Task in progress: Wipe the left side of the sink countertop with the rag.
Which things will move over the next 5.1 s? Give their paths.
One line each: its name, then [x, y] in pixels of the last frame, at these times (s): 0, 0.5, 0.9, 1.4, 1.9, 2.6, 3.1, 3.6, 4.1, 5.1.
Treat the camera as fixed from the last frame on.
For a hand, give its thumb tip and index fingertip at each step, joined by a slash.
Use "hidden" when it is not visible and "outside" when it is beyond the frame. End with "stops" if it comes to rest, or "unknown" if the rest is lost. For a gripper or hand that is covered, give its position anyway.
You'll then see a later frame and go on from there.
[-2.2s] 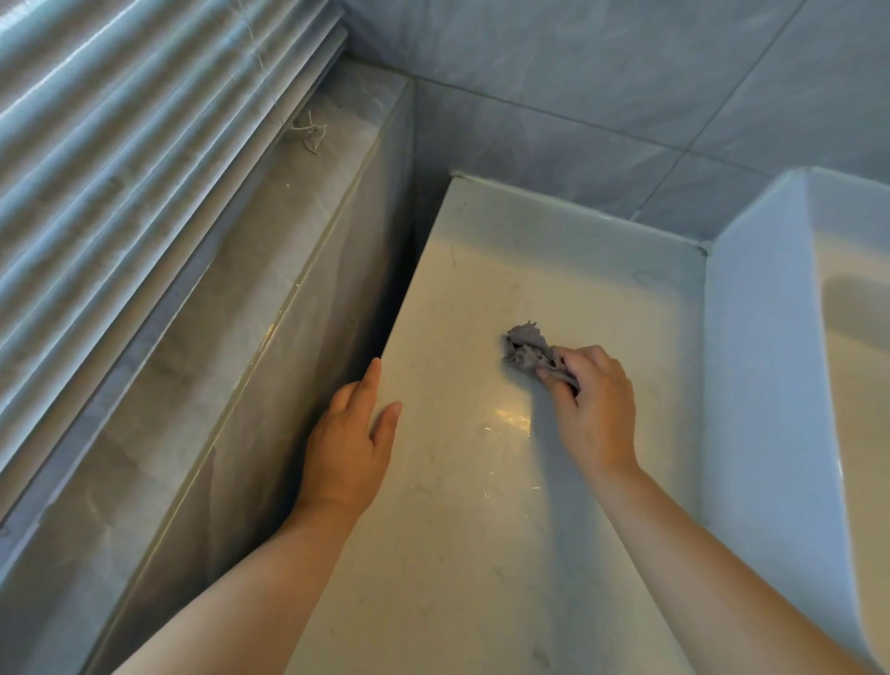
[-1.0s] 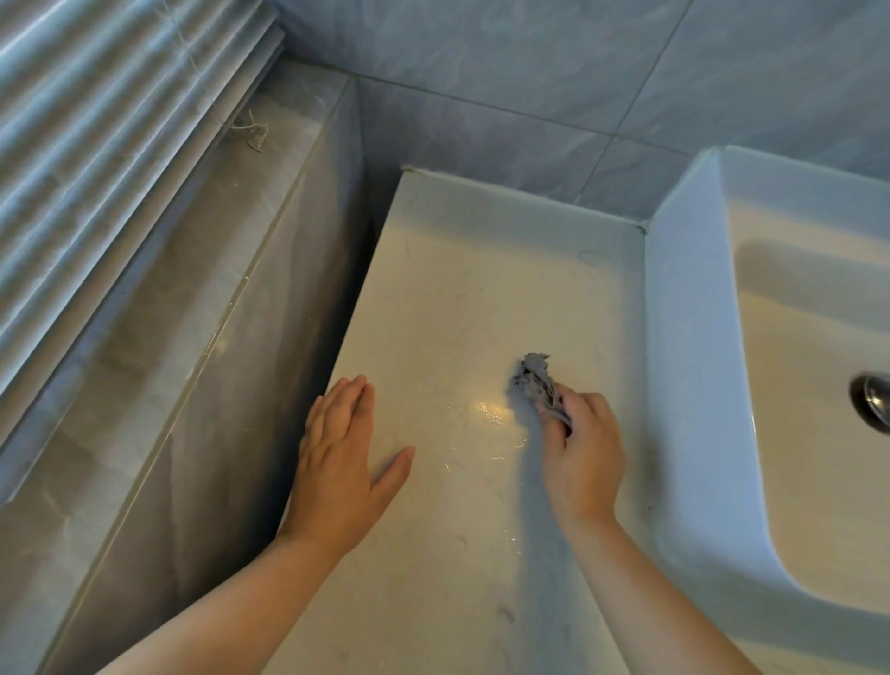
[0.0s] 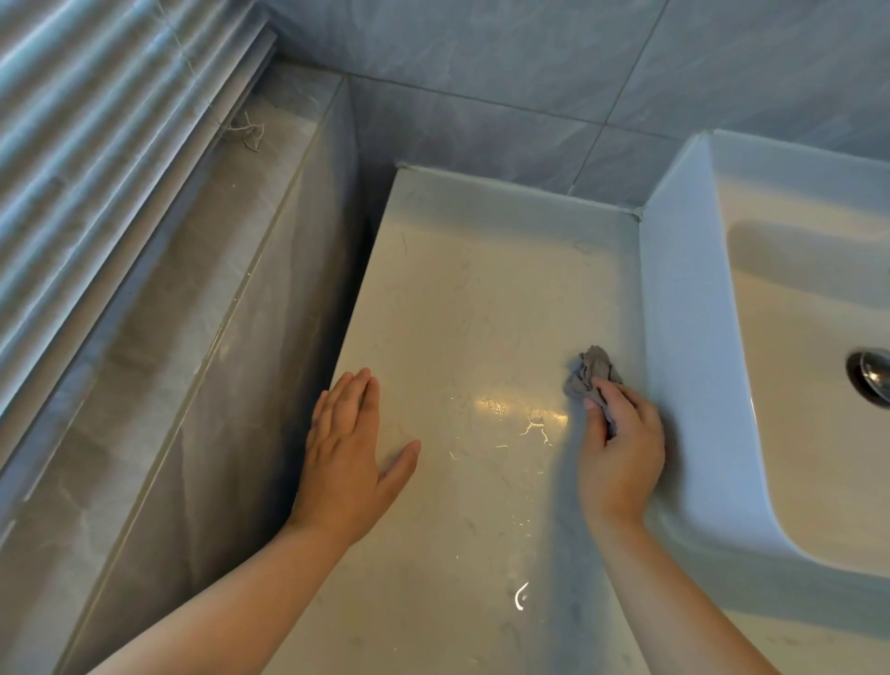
gray rag: [594, 381] [536, 385] [508, 359] [431, 405] [413, 335] [346, 313] [318, 444] [322, 428] [426, 387] [532, 372]
left hand: [414, 439]/[372, 375] [410, 443]/[368, 375] [377, 498]/[348, 435] [355, 512]/[312, 446] [341, 502]/[311, 447] [317, 477]/[317, 454] [300, 506]/[305, 495] [308, 533]/[294, 502] [357, 578]/[318, 504] [388, 578]/[342, 498]
right hand: [594, 402]/[598, 382] [550, 397]/[545, 377] [519, 373]/[516, 347] [455, 414]/[442, 395] [433, 343]/[420, 323] [364, 314]/[351, 300] [350, 436]/[325, 424] [350, 425]/[330, 413] [452, 387]/[436, 372] [556, 380]/[543, 364]

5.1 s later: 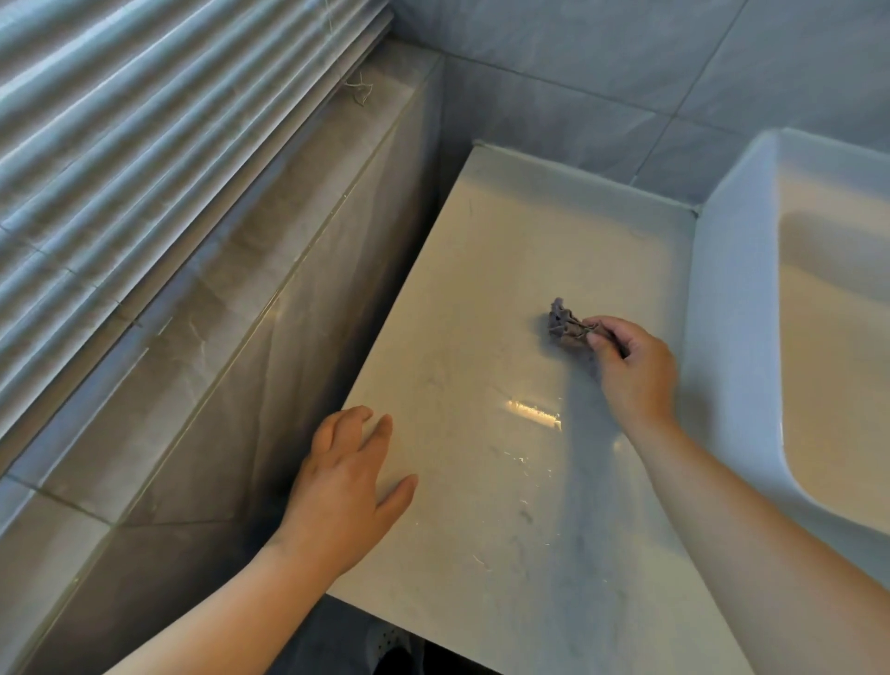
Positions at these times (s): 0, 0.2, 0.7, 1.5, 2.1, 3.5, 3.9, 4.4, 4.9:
gray rag: [572, 328] [553, 358] [559, 391] [570, 436] [622, 435] [604, 512] [666, 555] [664, 597] [617, 621]
left hand: [418, 467]/[388, 400] [425, 470]/[388, 402] [460, 480]/[438, 406] [459, 498]/[437, 420] [463, 498]/[441, 412] [467, 562]/[441, 476] [465, 625]/[429, 523] [468, 632]/[430, 519] [466, 637]/[429, 520]
right hand: [593, 337]/[582, 322] [575, 364]/[565, 349] [584, 403]/[579, 385] [586, 454]/[587, 423] [615, 461]/[634, 434] [615, 520]/[627, 485] [668, 574]/[679, 547] [676, 614]/[692, 577] [620, 652]/[635, 622]

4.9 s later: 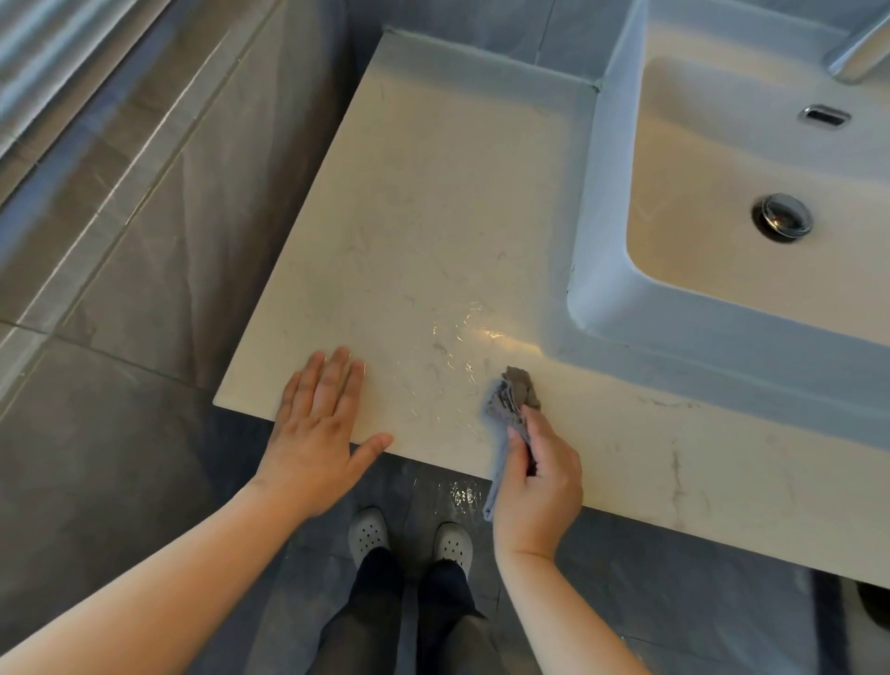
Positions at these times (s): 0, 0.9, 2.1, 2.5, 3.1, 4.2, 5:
gray rag: [512, 409] [514, 301] [391, 274] [406, 305] [497, 282] [415, 323] [451, 277]
left hand: [387, 429]/[354, 355] [364, 422]/[348, 360] [299, 394]/[278, 336] stops
right hand: [514, 431]/[526, 408] [518, 310]/[524, 294] [400, 292]/[396, 271] [409, 293]/[403, 275] [512, 273]/[530, 244] [429, 342]/[428, 317] [457, 300]/[460, 273]

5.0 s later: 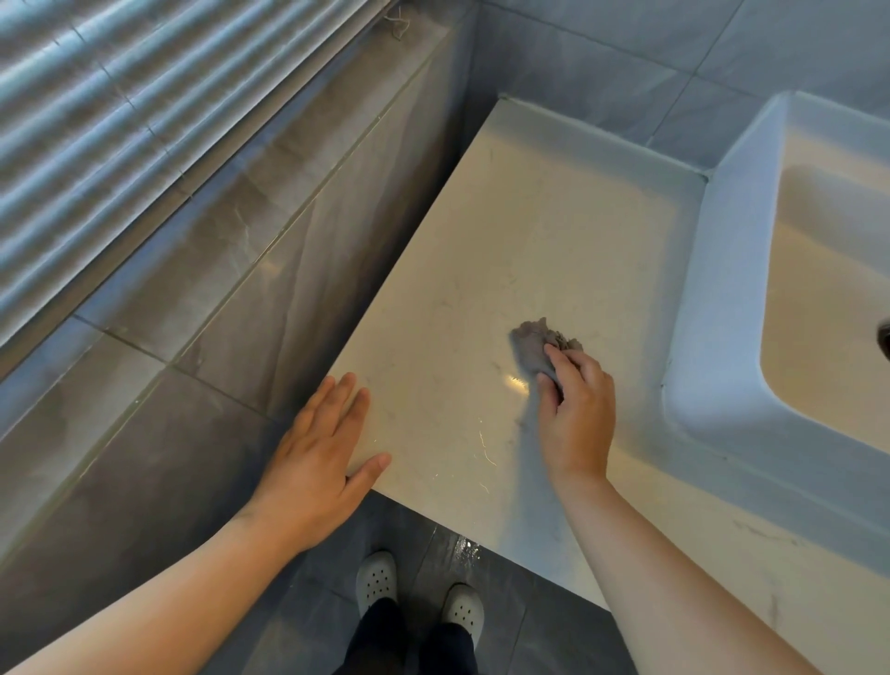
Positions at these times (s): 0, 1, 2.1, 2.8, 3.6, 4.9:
gray rag: [542, 351] [406, 351] [310, 401] [416, 350] [457, 490] [620, 412]
left hand: [381, 450]/[359, 379] [326, 452]/[317, 399] [269, 510]/[269, 490] [296, 520]/[290, 485] [360, 519]/[343, 463] [392, 534]/[351, 451]
right hand: [545, 376]/[552, 348] [415, 367]/[417, 352] [326, 403]/[322, 396] [435, 338]/[427, 332] [478, 461]/[470, 453] [644, 422]/[639, 406]

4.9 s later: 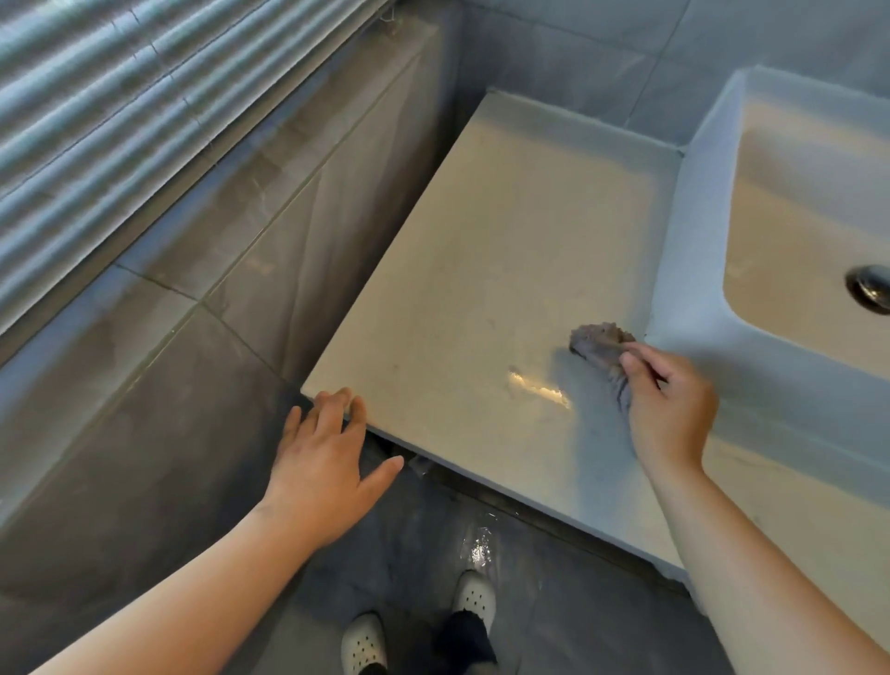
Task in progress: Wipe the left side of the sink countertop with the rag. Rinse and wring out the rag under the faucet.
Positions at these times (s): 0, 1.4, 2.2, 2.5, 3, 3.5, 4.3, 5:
gray rag: [604, 351] [627, 502] outside outside outside outside outside outside
left hand: [398, 456]/[360, 398] [575, 445]/[565, 435] outside outside outside outside outside outside
right hand: [626, 357]/[621, 344] [652, 485]/[665, 505] outside outside outside outside outside outside

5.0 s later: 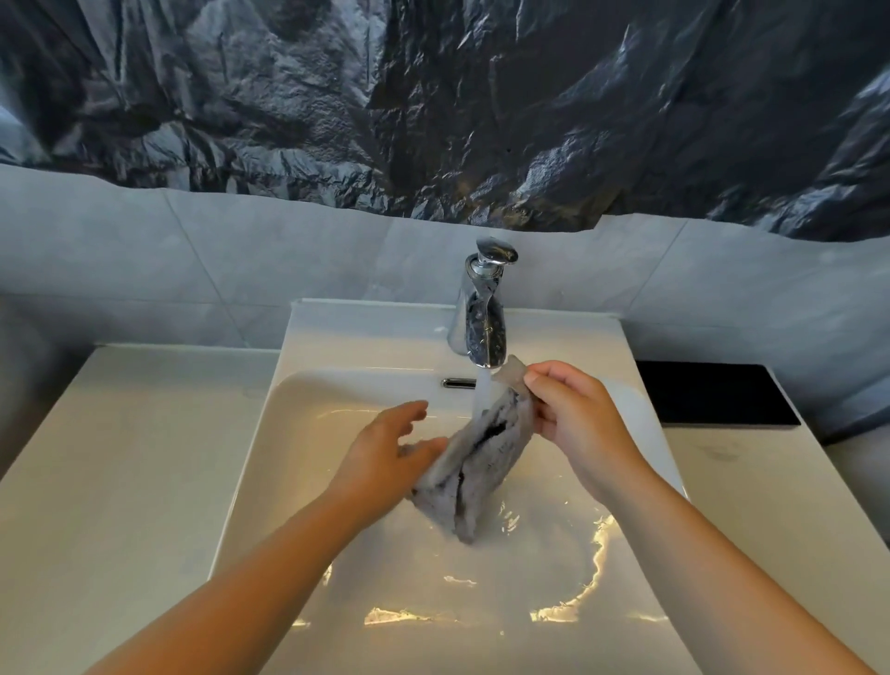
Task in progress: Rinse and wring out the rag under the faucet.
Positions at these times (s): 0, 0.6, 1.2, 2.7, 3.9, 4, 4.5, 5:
gray rag: [477, 454] [471, 455] [441, 462] [436, 421] [486, 451] [483, 441] [480, 436] [474, 437]
left hand: [444, 433]/[430, 396] [441, 379]/[427, 410] [447, 388]/[449, 420] [423, 359]/[439, 382] [466, 455]/[462, 437] [466, 430]/[454, 434] [464, 398]/[463, 390] [452, 386]/[461, 433]
right hand: [525, 378]/[515, 385] [499, 443]/[502, 406] [484, 399]/[502, 372] [481, 441]/[473, 432] [533, 375]/[517, 380] [524, 397]/[517, 371] [489, 422]/[471, 430] [498, 398]/[503, 373]

